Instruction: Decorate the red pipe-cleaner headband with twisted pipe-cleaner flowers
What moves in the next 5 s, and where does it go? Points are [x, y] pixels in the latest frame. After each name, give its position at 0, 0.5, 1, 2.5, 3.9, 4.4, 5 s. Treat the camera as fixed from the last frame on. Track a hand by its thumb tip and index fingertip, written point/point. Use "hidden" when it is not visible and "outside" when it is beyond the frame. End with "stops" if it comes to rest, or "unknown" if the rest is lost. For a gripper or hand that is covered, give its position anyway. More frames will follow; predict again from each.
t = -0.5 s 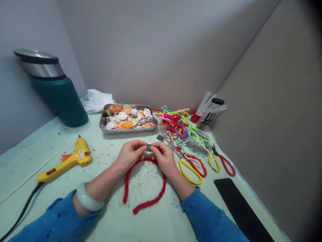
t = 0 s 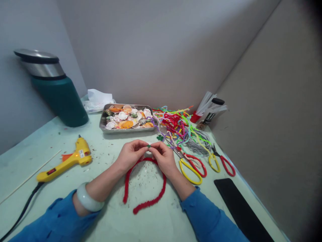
left hand: [151, 148]/[149, 147] [149, 149]/[149, 148] [151, 147]/[150, 147] [149, 149]/[150, 148] [144, 141]/[143, 141] stops
right hand: [151, 148]/[151, 148] [149, 149]/[149, 149] [151, 147]/[149, 151] [150, 149]/[150, 153] [154, 149]/[151, 145] [151, 148]/[147, 144] [158, 139]/[159, 138]

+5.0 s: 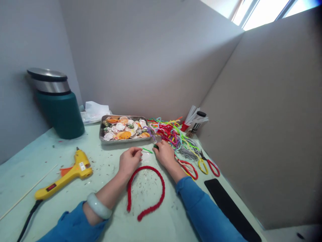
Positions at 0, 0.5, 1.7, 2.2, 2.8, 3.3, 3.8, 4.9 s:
green pipe-cleaner flower: [156, 147] [154, 150] [151, 157] [149, 156] [150, 153] [150, 154] [150, 156] [149, 158]
left hand: [142, 151]/[143, 150] [151, 153]/[149, 150] [153, 157]/[151, 156] [149, 156]/[148, 157] [149, 150]/[148, 157] [150, 151]/[149, 157] [151, 154]/[150, 152] [150, 155]/[148, 160]
right hand: [155, 148]/[156, 147] [157, 148]/[154, 147] [152, 156]/[152, 156] [151, 157]/[150, 156] [154, 158]/[149, 157] [153, 156]/[152, 157] [156, 156]/[151, 154] [152, 159]/[150, 160]

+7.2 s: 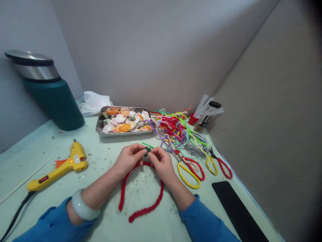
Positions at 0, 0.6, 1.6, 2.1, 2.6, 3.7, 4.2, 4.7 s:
left hand: [151, 150]/[148, 151] [151, 152]/[150, 152] [150, 152]/[147, 155] [149, 152]/[147, 156] [149, 155]/[149, 157] [151, 153]/[150, 153] [150, 153]/[148, 155] [151, 155]/[146, 155]
right hand: [149, 153]/[150, 156] [152, 153]/[152, 155] [150, 154]/[151, 158] [153, 154]/[149, 154] [151, 154]/[149, 154] [156, 151]/[152, 153] [152, 154]/[151, 156] [151, 153]/[152, 158]

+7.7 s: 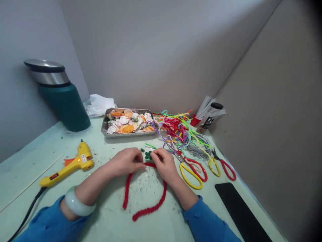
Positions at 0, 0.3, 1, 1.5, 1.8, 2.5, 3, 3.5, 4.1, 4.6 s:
red pipe-cleaner headband: [145, 190] [142, 183] [143, 186] [145, 179] [146, 181] [146, 181] [146, 181] [147, 180] [146, 181] [147, 182]
left hand: [145, 165]/[143, 164] [146, 159]/[146, 162] [149, 163]/[154, 159] [148, 156]/[147, 156] [149, 153]/[147, 156] [145, 147]/[146, 157] [147, 153]/[145, 157] [148, 158]/[146, 157] [146, 158]/[144, 160] [146, 160]/[146, 160]
right hand: [153, 154]/[152, 158] [154, 151]/[153, 155] [151, 156]/[153, 161] [150, 157]/[151, 156] [150, 157]/[150, 154] [151, 157]/[150, 155] [152, 157]/[149, 154] [152, 156]/[150, 154] [152, 159]/[150, 159] [152, 160]/[149, 160]

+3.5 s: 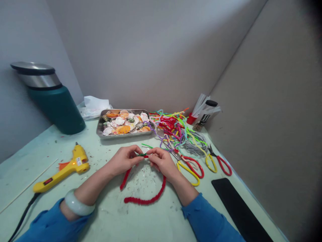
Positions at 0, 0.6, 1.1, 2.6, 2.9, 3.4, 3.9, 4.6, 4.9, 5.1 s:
green pipe-cleaner flower: [143, 155] [144, 157] [144, 158] [142, 160] [140, 161] stops
tangle of colorful pipe cleaners: [171, 126] [171, 126] [171, 126] [171, 126] [171, 126] [171, 126] [172, 127] [181, 112] [187, 112] [185, 115]
left hand: [144, 158]/[143, 157] [142, 158]/[140, 160] [142, 161]/[143, 161] [146, 162]/[143, 162] [139, 147]/[138, 155] [141, 150]/[138, 158] [140, 150]/[138, 157] [140, 150]/[138, 157] [135, 155]/[141, 155] [135, 160]/[143, 157]
right hand: [149, 156]/[146, 154] [149, 158]/[147, 159] [149, 160]/[146, 160] [148, 159]/[147, 160] [148, 159]/[147, 161] [154, 145]/[151, 148] [170, 106]/[169, 109] [200, 66]/[199, 71] [220, 58]/[214, 64] [218, 64]/[213, 69]

